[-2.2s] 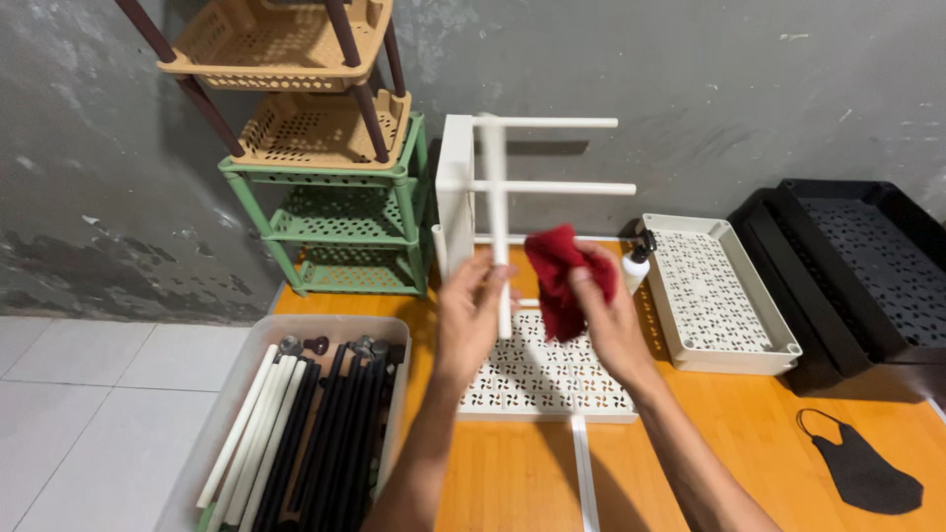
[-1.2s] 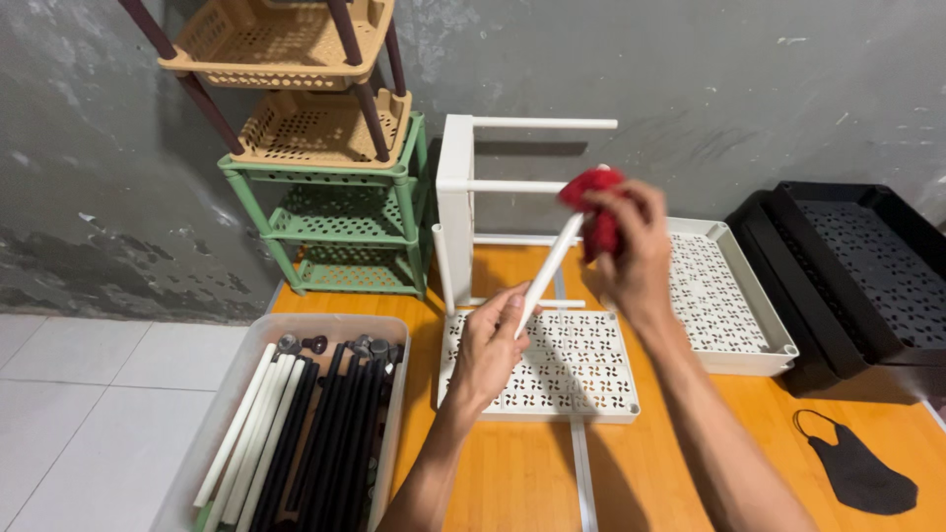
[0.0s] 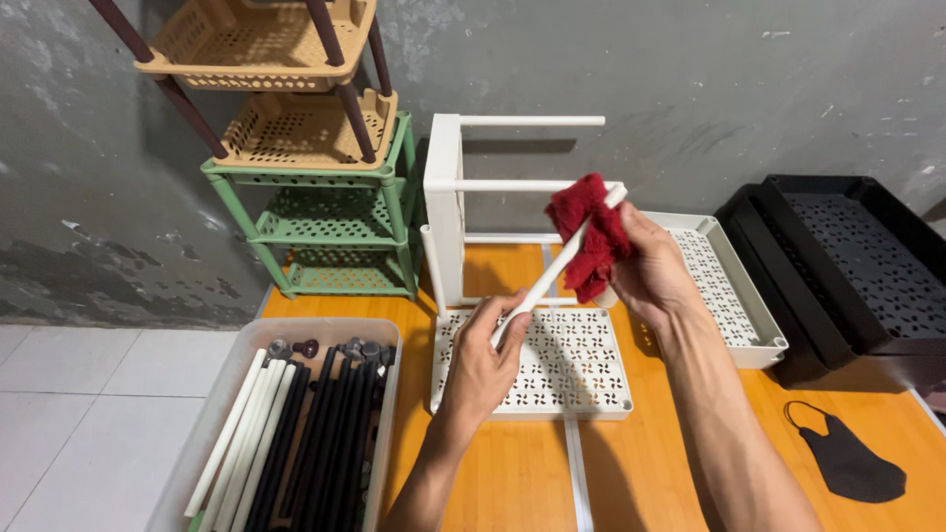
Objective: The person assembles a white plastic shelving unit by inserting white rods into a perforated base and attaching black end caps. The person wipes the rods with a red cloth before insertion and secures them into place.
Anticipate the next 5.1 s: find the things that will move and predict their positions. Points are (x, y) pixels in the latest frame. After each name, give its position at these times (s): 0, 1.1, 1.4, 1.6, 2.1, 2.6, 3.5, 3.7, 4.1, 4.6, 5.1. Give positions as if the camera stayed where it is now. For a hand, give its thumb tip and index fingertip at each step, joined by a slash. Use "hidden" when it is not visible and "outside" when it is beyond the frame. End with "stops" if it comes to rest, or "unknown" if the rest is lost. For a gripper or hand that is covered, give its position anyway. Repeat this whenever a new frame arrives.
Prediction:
white plastic rod: (553, 272) (571, 265) (577, 254) (586, 242) (544, 238) (533, 230) (525, 219) (525, 217) (498, 215) (568, 281) (545, 300)
red cloth: (588, 235) (610, 227) (595, 238) (569, 261) (542, 332) (540, 327) (544, 338) (547, 339) (556, 346) (559, 298) (634, 226)
left hand: (528, 317)/(524, 300) (505, 324)/(515, 334) (514, 323)/(517, 327) (531, 320)/(534, 321) (537, 255)/(546, 233) (544, 258)/(542, 239) (548, 270)/(539, 255) (547, 279)/(540, 261) (527, 268)/(514, 255) (542, 344)/(529, 322) (511, 353)/(499, 340)
right hand: (628, 201)/(594, 192) (648, 189)/(618, 193) (625, 207)/(598, 210) (594, 227)/(572, 233) (525, 301)/(515, 299) (533, 307)/(525, 307) (537, 315)/(525, 301) (542, 312)/(531, 311) (556, 311)/(540, 300) (581, 273)/(561, 269) (672, 200)/(637, 200)

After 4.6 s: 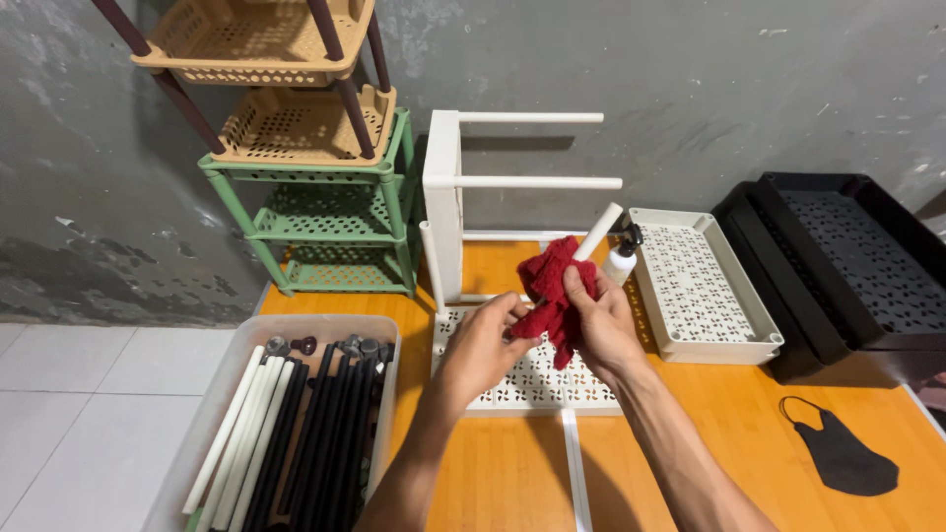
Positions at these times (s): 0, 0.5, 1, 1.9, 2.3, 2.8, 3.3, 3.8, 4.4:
white plastic rod: (563, 276) (540, 295) (472, 254) (438, 261) (525, 226) (620, 239) (618, 254) stops
red cloth: (554, 294) (629, 221) (563, 199) (432, 151) (453, 171) stops
left hand: (537, 339)/(524, 317) (506, 348)/(494, 336) (485, 313)/(471, 303) (460, 312)/(446, 305) (522, 294)/(516, 274) (581, 303)/(583, 284) (591, 306)/(602, 297) (590, 314)/(593, 301) (584, 307)/(583, 308)
right hand: (576, 268)/(556, 264) (667, 194)/(632, 195) (565, 189)/(582, 165) (439, 153)/(444, 113) (521, 272)/(523, 238) (605, 272)/(610, 255) (613, 281)/(618, 269) (614, 274)/(618, 263) (604, 282)/(605, 270)

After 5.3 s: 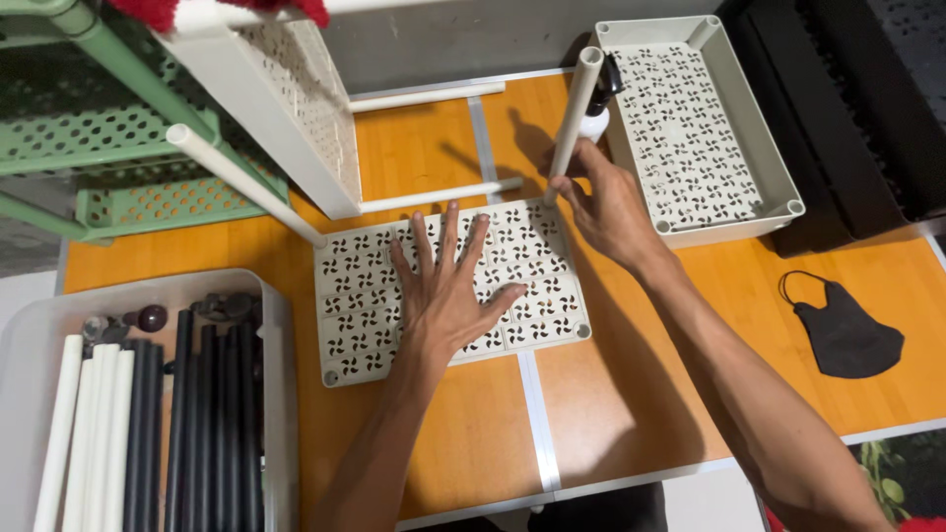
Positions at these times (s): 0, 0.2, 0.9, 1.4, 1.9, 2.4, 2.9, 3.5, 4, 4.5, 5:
left hand: (522, 289)/(481, 217) (523, 290)/(478, 216) (519, 289)/(476, 216) (520, 288)/(476, 214) (521, 289)/(477, 216) (520, 291)/(477, 219) (520, 290)/(476, 217) (470, 251)/(449, 211) (376, 265)/(367, 263) (68, 422)/(64, 420) (49, 490)/(42, 500)
right hand: (553, 178)/(554, 156) (555, 178)/(551, 152) (550, 192)/(543, 161) (552, 191)/(543, 159) (550, 194)/(543, 165) (546, 198)/(542, 174) (543, 199)/(554, 173) (577, 205)/(597, 178) (543, 214)/(550, 204) (176, 352)/(190, 337) (81, 440)/(76, 431)

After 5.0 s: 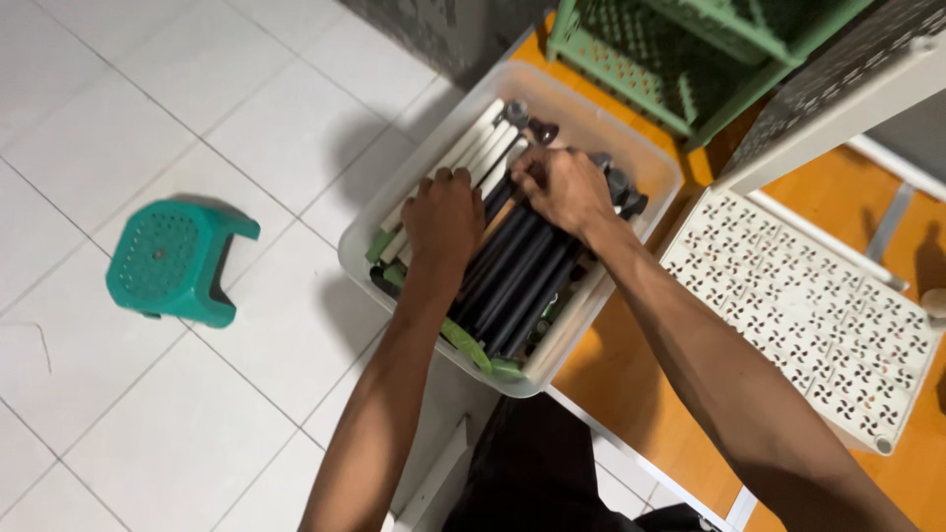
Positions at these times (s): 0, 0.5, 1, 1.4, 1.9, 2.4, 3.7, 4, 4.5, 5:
white plastic rod: (482, 189) (466, 210) (528, 186) (707, 199) outside (930, 250) outside outside outside outside
white spray bottle with black nozzle: outside outside outside outside outside outside (942, 393) outside outside outside
left hand: (476, 192)/(462, 193) (483, 208)/(458, 193) (530, 200)/(509, 191) (654, 179)/(656, 172) (926, 208)/(901, 198) (917, 198)/(886, 198) outside outside outside outside
right hand: (525, 181)/(521, 172) (512, 180)/(498, 157) (586, 170)/(582, 146) (856, 252)/(863, 233) outside outside outside outside outside outside

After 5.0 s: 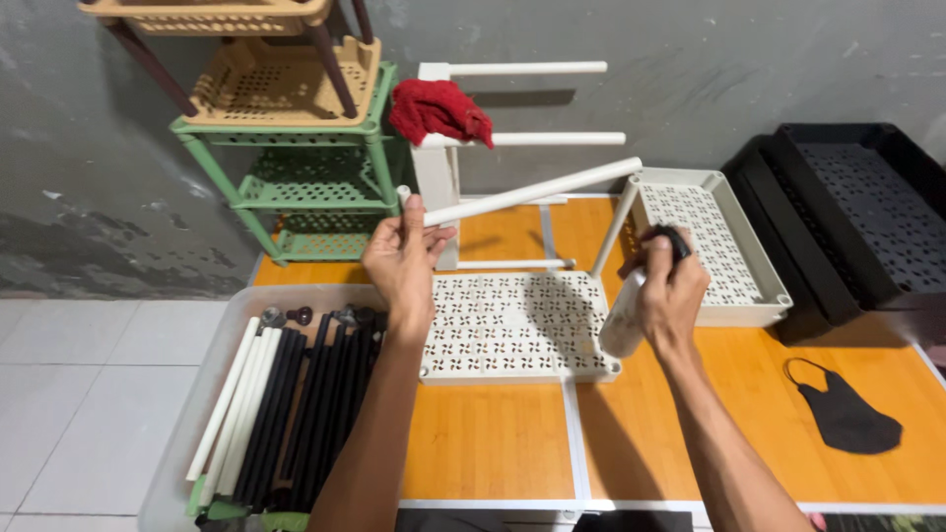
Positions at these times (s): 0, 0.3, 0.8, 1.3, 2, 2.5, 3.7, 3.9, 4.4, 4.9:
red cloth: (438, 112) (438, 112) (438, 112) (438, 112) (409, 111) (416, 91) (502, 276) (492, 261) (511, 249) (561, 269)
white plastic rod: (525, 194) (527, 196) (523, 207) (514, 224) (470, 250) (474, 252) (553, 270) (568, 250) (544, 246) (518, 215)
white spray bottle with black nozzle: (633, 303) (662, 257) (632, 245) (623, 247) stops
left hand: (414, 204)/(422, 222) (414, 206)/(425, 227) (414, 212)/(425, 232) (409, 221)/(419, 238) (406, 244)/(419, 260) (409, 244)/(419, 258) (457, 263)/(467, 270) (452, 260)/(462, 270) (438, 263)/(450, 266) (426, 272)/(435, 269)
right hand: (663, 237)/(645, 242) (679, 197)/(677, 184) (639, 212)/(644, 203) (674, 221)/(685, 177) (396, 118)/(411, 62) (410, 100)/(407, 60) (523, 284)/(501, 256) (496, 283)/(474, 261) (511, 277)/(493, 255) (588, 241)/(558, 231)

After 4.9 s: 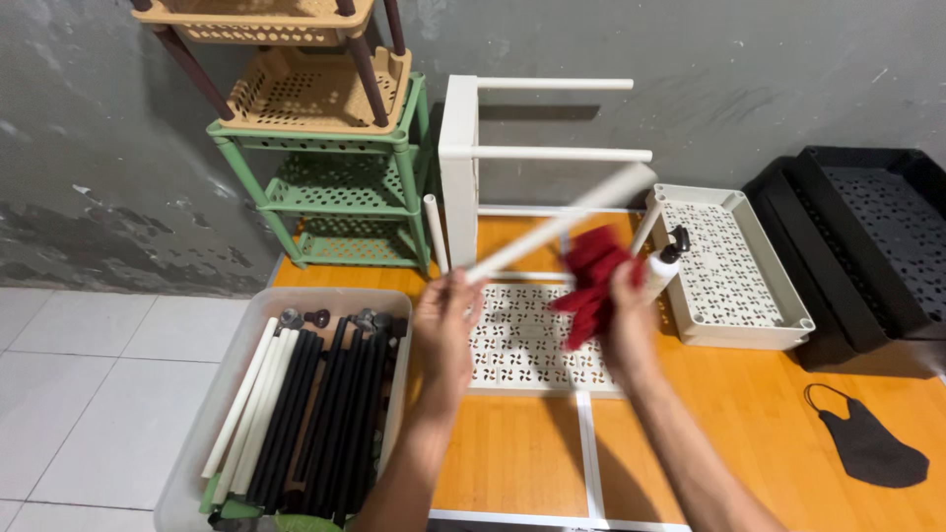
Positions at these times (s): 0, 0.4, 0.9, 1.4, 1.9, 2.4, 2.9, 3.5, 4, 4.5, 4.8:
red cloth: (594, 284) (553, 296) (584, 269) (600, 260) (591, 257) (588, 257) (547, 312) (527, 333) (523, 350) (509, 339) (508, 290)
white plastic rod: (554, 228) (597, 235) (593, 250) (561, 288) (566, 272) (579, 255) (555, 253) (564, 281) (583, 272) (649, 220) (555, 261)
left hand: (459, 280)/(467, 277) (526, 323)/(531, 298) (531, 334)/(519, 317) (504, 358)/(494, 339) (519, 343)/(508, 330) (531, 337)/(526, 325) (565, 330)/(526, 247) (547, 316)/(540, 292) (538, 328)/(534, 308) (526, 329)/(522, 301) (478, 266)/(503, 258)
right hand: (628, 259)/(595, 246) (564, 274)/(544, 279) (596, 249)/(578, 240) (617, 238)/(604, 227) (608, 234)/(582, 231) (601, 233)/(572, 242) (551, 287)/(530, 295) (584, 257)/(583, 239) (590, 273)/(591, 236) (634, 240)/(636, 206) (551, 294)/(548, 254)

